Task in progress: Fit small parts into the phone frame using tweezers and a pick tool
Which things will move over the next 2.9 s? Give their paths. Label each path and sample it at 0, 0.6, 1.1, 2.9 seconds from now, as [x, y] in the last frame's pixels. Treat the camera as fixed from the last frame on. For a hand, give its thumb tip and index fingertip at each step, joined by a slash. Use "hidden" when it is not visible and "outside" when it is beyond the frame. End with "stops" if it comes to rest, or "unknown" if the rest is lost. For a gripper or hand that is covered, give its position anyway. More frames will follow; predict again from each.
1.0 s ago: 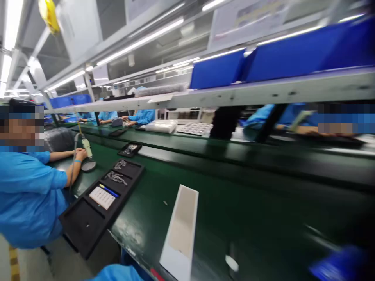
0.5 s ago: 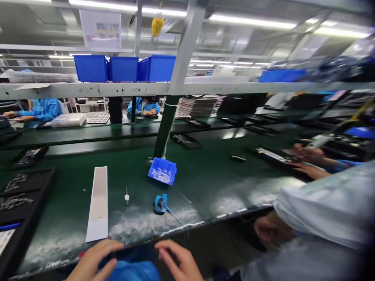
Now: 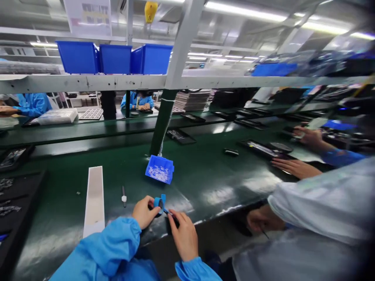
left hand: [157, 210]/[156, 205] [160, 246]/[157, 246] outside [86, 227]/[91, 217]
right hand: [170, 215]/[168, 212] [164, 212]/[153, 208] [139, 208]/[158, 186] [138, 196]/[129, 190]

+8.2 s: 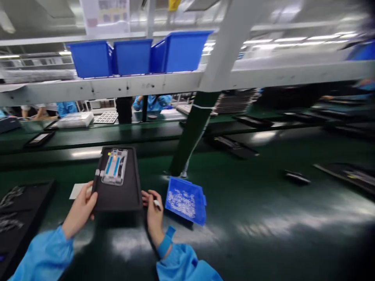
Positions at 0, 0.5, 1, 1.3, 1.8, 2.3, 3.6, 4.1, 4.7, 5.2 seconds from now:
black tweezers with white label: [156, 204] [139, 214] [136, 218] [137, 218] [118, 222] [96, 219] [113, 221] [120, 221] [115, 229] [115, 237]
black phone carrier tray: [118, 180] [111, 268] [112, 266] [114, 260] [106, 253] stops
phone frame with blue strips: [115, 166] [108, 251] [118, 269] [110, 265] stops
blue pick tool with cream tip: [2, 257] [2, 257] [2, 257] [2, 257] [2, 257] [2, 257] outside outside [67, 243] [67, 243]
small black component: hidden [60, 224] [60, 224] [60, 224] [70, 227] [81, 225] [99, 230] [105, 228] [99, 235] [99, 237]
left hand: [98, 192]/[95, 183] outside/[82, 273] outside [77, 241]/[81, 233] [67, 226]/[69, 225] [79, 229]/[82, 226] outside outside [64, 241]/[69, 242] [65, 239]/[70, 240]
right hand: [149, 193]/[147, 192] [129, 209]/[131, 203] [127, 213]/[128, 206] [126, 215]/[128, 207] [107, 218]/[107, 209] [83, 222]/[85, 215] [97, 224]/[102, 215] [104, 223]/[109, 213] [99, 232]/[104, 220] [98, 235]/[104, 223]

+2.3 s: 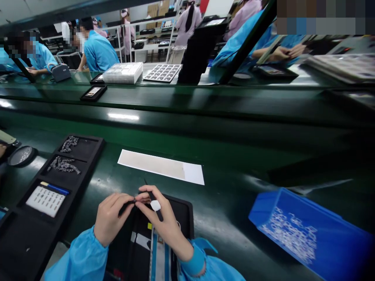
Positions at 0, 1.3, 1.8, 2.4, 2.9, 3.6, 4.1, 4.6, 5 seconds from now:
black tweezers with white label: [155, 204] [176, 214] [184, 217] [182, 228] [181, 238] [185, 236] [186, 234] [196, 240] [352, 253]
blue pick tool with cream tip: [54, 188] [59, 192] [38, 193] [124, 221] [124, 223] [127, 235] [133, 252] [132, 218] [127, 212]
small black component: [134, 201] [154, 213] [161, 213] [158, 223] [157, 225] [160, 219] [161, 218] [167, 228] hidden
left hand: [130, 202]/[134, 200] [56, 194]/[62, 193] [42, 196]/[42, 186] [121, 219]/[124, 217] [124, 219]/[125, 215] [136, 226]/[131, 226] [142, 234]/[139, 239] [135, 216]/[126, 208] [134, 214]/[122, 203]
right hand: [139, 201]/[140, 192] [154, 209]/[156, 196] [163, 211]/[164, 197] [160, 223]/[162, 206] [158, 225]/[162, 210] [162, 222]/[167, 210] [166, 217]/[168, 208] [171, 222]/[173, 212] [337, 239]/[332, 223]

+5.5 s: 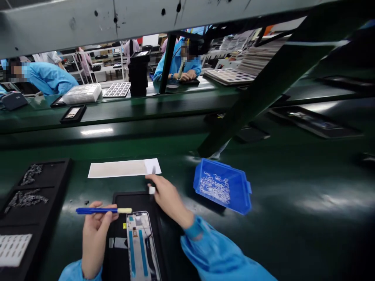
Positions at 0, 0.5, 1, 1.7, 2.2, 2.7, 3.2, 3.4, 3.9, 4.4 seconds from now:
white adhesive strip sheet: [124, 168] [129, 181] stops
black tweezers with white label: [152, 188] [150, 195] [152, 213] stops
blue pick tool with cream tip: [104, 211] [104, 214] [121, 215] [131, 213] [132, 213] [136, 219] [132, 224] [130, 222] [133, 222] [134, 225]
left hand: [109, 209]/[99, 204] [111, 212]/[102, 209] [125, 215]/[122, 207] [137, 213]/[135, 206] [138, 213]/[138, 206] [141, 214]/[143, 210] [137, 218]/[138, 218] [135, 218]/[137, 218] [139, 217]/[139, 215] [139, 220]/[141, 219]
right hand: [156, 183]/[148, 177] [147, 194]/[141, 189] [148, 208]/[142, 206] [153, 213]/[143, 204] stops

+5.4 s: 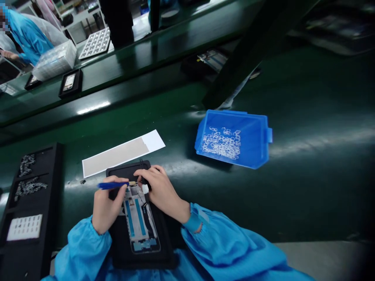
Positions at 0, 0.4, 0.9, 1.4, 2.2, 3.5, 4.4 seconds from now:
black tweezers with white label: [145, 185] [146, 185] [179, 157] [167, 138] [163, 137] [160, 180] [159, 180]
blue pick tool with cream tip: [116, 185] [135, 203] [137, 197] [148, 162] [148, 162] [134, 177] [136, 178]
left hand: [122, 184]/[120, 181] [123, 197]/[131, 188] [123, 197]/[134, 186] [148, 163]/[147, 155] [148, 164]/[147, 155] [133, 180]/[130, 186] [134, 182]/[133, 184]
right hand: [146, 183]/[134, 177] [144, 181]/[134, 178] [165, 155]/[160, 150] [152, 137]/[157, 141] [148, 137]/[156, 141] [144, 179]/[148, 185] [144, 179]/[148, 185]

